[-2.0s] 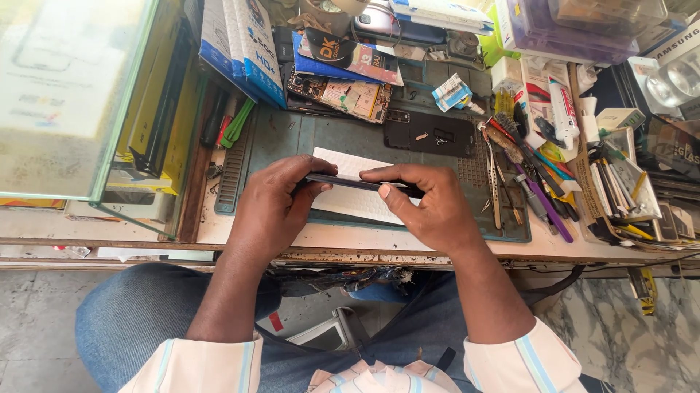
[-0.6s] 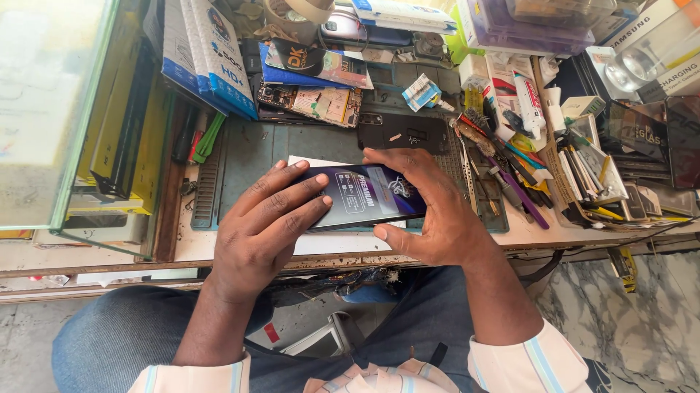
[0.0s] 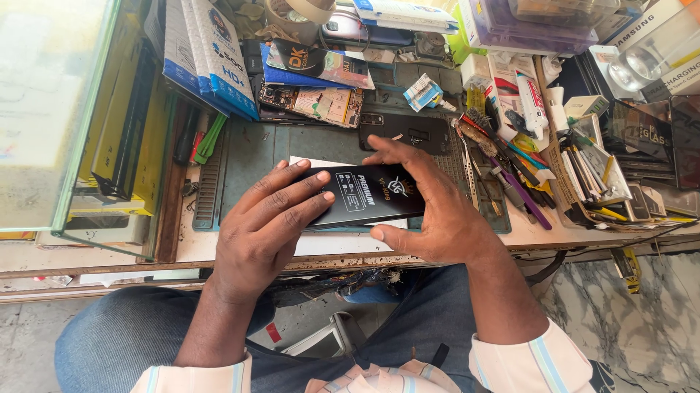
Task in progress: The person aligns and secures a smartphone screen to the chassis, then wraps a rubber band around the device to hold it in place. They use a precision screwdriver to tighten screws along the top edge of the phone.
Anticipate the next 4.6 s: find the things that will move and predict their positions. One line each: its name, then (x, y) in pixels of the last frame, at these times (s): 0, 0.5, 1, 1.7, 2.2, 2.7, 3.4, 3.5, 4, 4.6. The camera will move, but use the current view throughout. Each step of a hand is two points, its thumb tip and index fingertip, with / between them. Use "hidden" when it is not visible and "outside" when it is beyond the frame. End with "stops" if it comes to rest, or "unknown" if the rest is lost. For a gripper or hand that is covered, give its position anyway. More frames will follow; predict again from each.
black smartphone without back cover: (355, 195) (347, 162) (361, 181) (389, 179) (377, 179) (381, 186) (363, 181) (359, 181) (344, 176) (349, 187)
left hand: (313, 211)/(331, 194) (335, 170)/(337, 120) (353, 184)/(357, 162) (376, 199)/(382, 156) (352, 181)/(361, 177) (369, 189)/(364, 181) (347, 182)/(345, 174) (346, 180)/(343, 172) (320, 182)/(324, 164) (318, 202)/(322, 169)
right hand: (375, 236)/(377, 142) (357, 192)/(357, 169) (405, 185)/(395, 151) (428, 173)/(421, 160) (394, 194)/(388, 166) (392, 193)/(387, 178) (373, 190)/(373, 174) (371, 187)/(372, 176) (343, 188)/(346, 169) (381, 201)/(369, 168)

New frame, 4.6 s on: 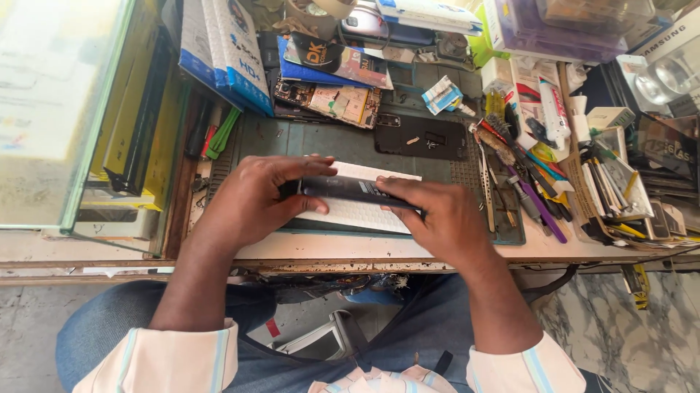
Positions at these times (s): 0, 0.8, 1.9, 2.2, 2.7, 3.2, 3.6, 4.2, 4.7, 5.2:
black smartphone without back cover: (359, 192) (377, 200) (351, 206) (354, 205) (357, 204) (356, 206) (337, 214) (330, 217) (343, 213) (343, 218)
left hand: (326, 206)/(333, 172) (339, 187)/(333, 135) (334, 172)/(334, 163) (298, 149)/(330, 155) (310, 170)/(327, 150) (317, 171)/(333, 144) (326, 183)/(336, 149) (316, 180)/(336, 160) (315, 174)/(337, 161) (291, 194)/(319, 172)
right hand: (389, 208)/(379, 174) (397, 218)/(396, 191) (381, 225)/(371, 214) (383, 222)/(375, 208) (386, 222)/(377, 207) (389, 223)/(377, 214) (370, 238)/(361, 226) (358, 244)/(354, 232) (369, 236)/(366, 223) (377, 227)/(366, 209)

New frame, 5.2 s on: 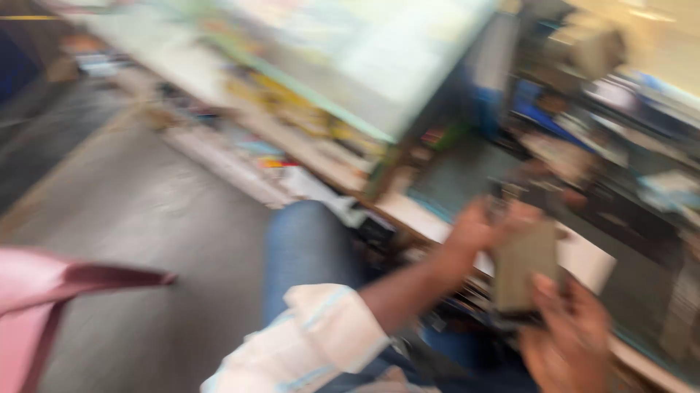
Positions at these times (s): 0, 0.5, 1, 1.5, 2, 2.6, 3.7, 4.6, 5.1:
black smartphone without back cover: (525, 257) (528, 273) (560, 287) (577, 298) (578, 308) (576, 309) (532, 315) stops
left hand: (522, 210)/(532, 207) (551, 275)/(548, 185) (593, 271)/(585, 215) (605, 268)/(611, 226) (602, 252)/(614, 239) (598, 251)/(609, 245) (532, 216)/(593, 303) (528, 213)/(602, 288) (528, 214)/(600, 290)
right hand: (545, 283)/(534, 262) (554, 309)/(520, 277) (591, 326)/(525, 287) (626, 325)/(544, 286) (628, 326)/(533, 282) (630, 328)/(524, 290) (600, 323)/(469, 307) (598, 317)/(471, 306) (597, 318)/(467, 306)

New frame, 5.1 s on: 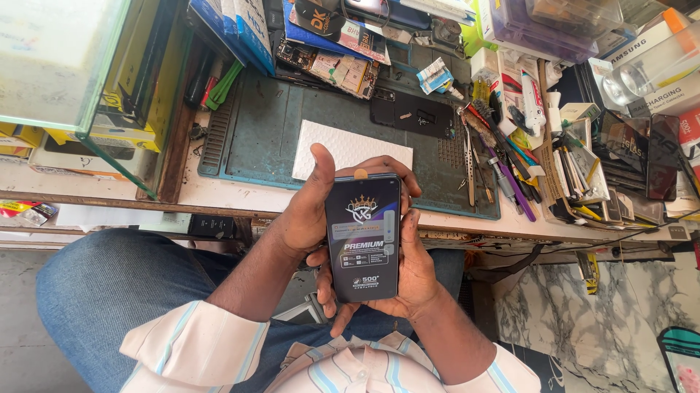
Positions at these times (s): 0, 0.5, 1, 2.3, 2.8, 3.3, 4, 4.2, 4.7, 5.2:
black smartphone without back cover: (363, 238) (360, 234) (364, 232) (358, 153) (356, 154) (362, 153) (327, 176) (311, 168) (320, 183) (328, 189)
left hand: (313, 146)/(410, 186) (304, 140)/(402, 182) (313, 135)/(399, 188) (318, 168)/(311, 130) (323, 167)/(321, 116) (331, 177)/(325, 107) (315, 144)/(335, 112) (292, 134)/(328, 115) (307, 141)/(346, 139) (324, 147)/(359, 144)
right hand: (420, 209)/(315, 258) (411, 219)/(313, 249) (409, 222)/(317, 249) (359, 199)/(377, 125) (368, 190)/(380, 130) (378, 197)/(382, 117) (328, 237)/(361, 160) (352, 245)/(368, 189) (546, 156)/(543, 152) (512, 151)/(519, 153)

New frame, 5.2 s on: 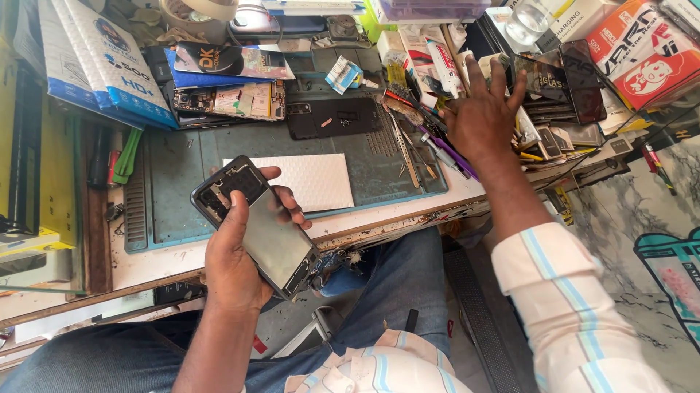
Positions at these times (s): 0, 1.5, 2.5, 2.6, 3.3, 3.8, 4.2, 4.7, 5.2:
black smartphone without back cover: (256, 227) (268, 236) (294, 272) (298, 271) (301, 266) (267, 248) (322, 253) (293, 245) (288, 257)
yellow-green rubber band: hidden (386, 137) (347, 167) (322, 181) (309, 230) (340, 176) (340, 232) (317, 240) (349, 206)
left hand: (233, 191)/(275, 171) (252, 196)/(294, 178) (285, 250)/(338, 231) (304, 249)/(340, 236) (306, 240)/(342, 236) (270, 237)/(312, 201) (338, 270)/(338, 234) (315, 257)/(331, 229) (312, 263)/(335, 217)
right hand: (446, 116)/(453, 116) (400, 139)/(402, 133) (376, 139)/(355, 154) (349, 177)/(317, 171) (360, 238)/(352, 232) (513, 118)/(424, 111) (384, 243)/(301, 189) (371, 248)/(382, 240) (478, 137)/(395, 139)

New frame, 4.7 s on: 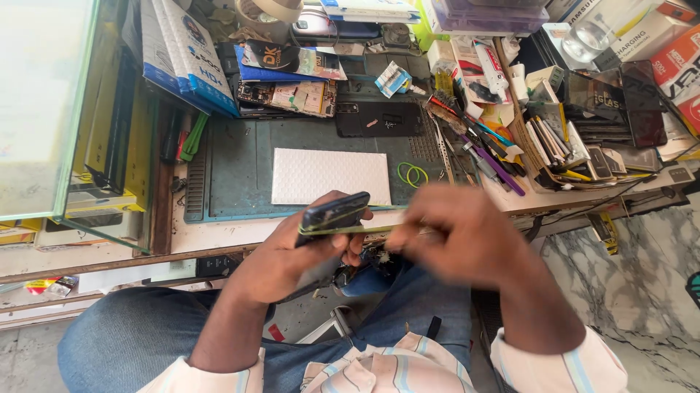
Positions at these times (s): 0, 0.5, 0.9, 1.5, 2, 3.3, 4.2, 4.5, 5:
black smartphone without back cover: (331, 229) (328, 235) (364, 280) (336, 256) (343, 257) (317, 225) (341, 212) (334, 199) (347, 194)
yellow-green rubber band: (352, 229) (385, 200) (344, 257) (345, 214) (349, 211) (299, 183) (316, 168) (311, 157) (330, 153)
left hand: (350, 240)/(366, 220) (349, 243)/(373, 206) (362, 262)/(366, 214) (353, 241)/(372, 243) (352, 232)/(382, 230) (248, 191)/(341, 177) (356, 204)/(290, 133) (351, 182)/(285, 140) (303, 170)/(302, 154)
right hand: (402, 241)/(412, 236) (515, 145)/(434, 142) (353, 292)/(337, 254) (379, 216)/(383, 209) (385, 215)/(389, 204) (376, 231)/(364, 201) (395, 225)/(360, 212) (358, 251)/(364, 206) (380, 230)/(372, 205)

